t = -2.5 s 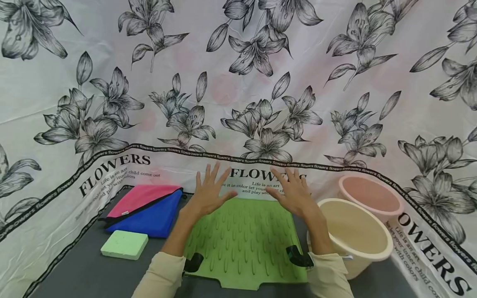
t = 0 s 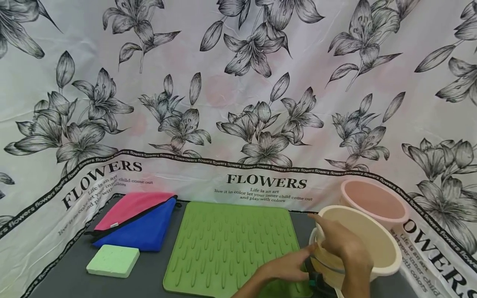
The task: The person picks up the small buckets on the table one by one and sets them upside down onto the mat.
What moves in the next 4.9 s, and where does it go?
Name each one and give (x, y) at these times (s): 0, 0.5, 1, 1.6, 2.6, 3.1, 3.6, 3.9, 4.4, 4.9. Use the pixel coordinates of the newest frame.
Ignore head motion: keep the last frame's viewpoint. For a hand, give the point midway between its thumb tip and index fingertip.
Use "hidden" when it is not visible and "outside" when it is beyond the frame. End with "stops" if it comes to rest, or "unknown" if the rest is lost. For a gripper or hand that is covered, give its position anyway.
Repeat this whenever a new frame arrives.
cream plastic bucket: (354, 247) (354, 237) (345, 220) (322, 204) (276, 172) (261, 169) (255, 170) (251, 165) (247, 178) (248, 183)
left hand: (323, 255) (319, 253) (312, 245) (288, 220) (249, 192) (237, 189) (233, 187) (231, 186) (227, 185) (229, 189)
right hand: (318, 227) (319, 222) (314, 211) (305, 200) (308, 186) (289, 189) (286, 191) (283, 190) (275, 195) (276, 197)

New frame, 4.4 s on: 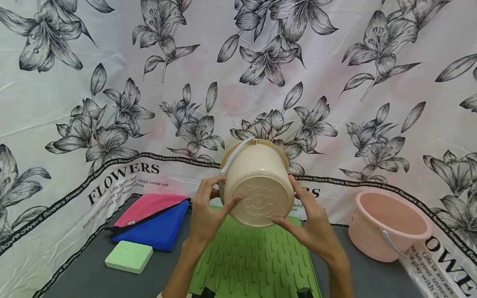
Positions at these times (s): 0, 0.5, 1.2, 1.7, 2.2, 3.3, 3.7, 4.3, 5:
cream plastic bucket: (257, 182) (258, 187) (262, 189) (259, 189) (251, 192) (225, 199) (219, 206) (229, 224) (227, 225)
left hand: (238, 187) (240, 191) (239, 196) (235, 193) (231, 191) (211, 186) (212, 190) (219, 208) (218, 208)
right hand: (285, 200) (286, 202) (290, 194) (286, 194) (275, 196) (253, 198) (244, 204) (250, 217) (247, 221)

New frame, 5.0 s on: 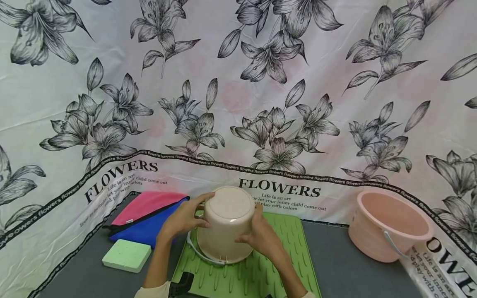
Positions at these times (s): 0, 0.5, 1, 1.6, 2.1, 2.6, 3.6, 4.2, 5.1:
pink plastic bucket: (389, 226) (389, 226) (389, 226) (389, 226) (389, 226) (389, 226) (389, 226) (367, 238) (355, 243)
right hand: (247, 220) (247, 218) (247, 219) (251, 217) (263, 214) (298, 205) (383, 227) (349, 238) (334, 249)

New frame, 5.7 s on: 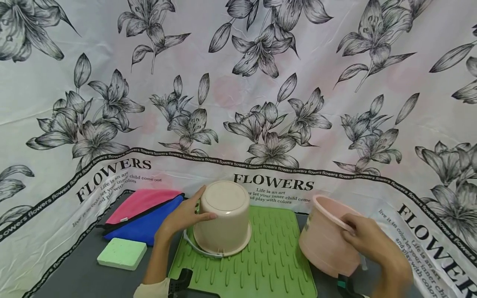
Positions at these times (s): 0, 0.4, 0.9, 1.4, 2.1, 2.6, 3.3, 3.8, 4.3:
pink plastic bucket: (333, 236) (315, 223) (305, 205) (299, 202) (290, 211) (289, 216) (288, 222) stops
left hand: (215, 198) (227, 195) (264, 211) (263, 210) (259, 195) (266, 192) (270, 205) stops
right hand: (340, 229) (339, 212) (351, 194) (343, 188) (326, 203) (315, 199) (303, 213) (306, 215) (307, 213)

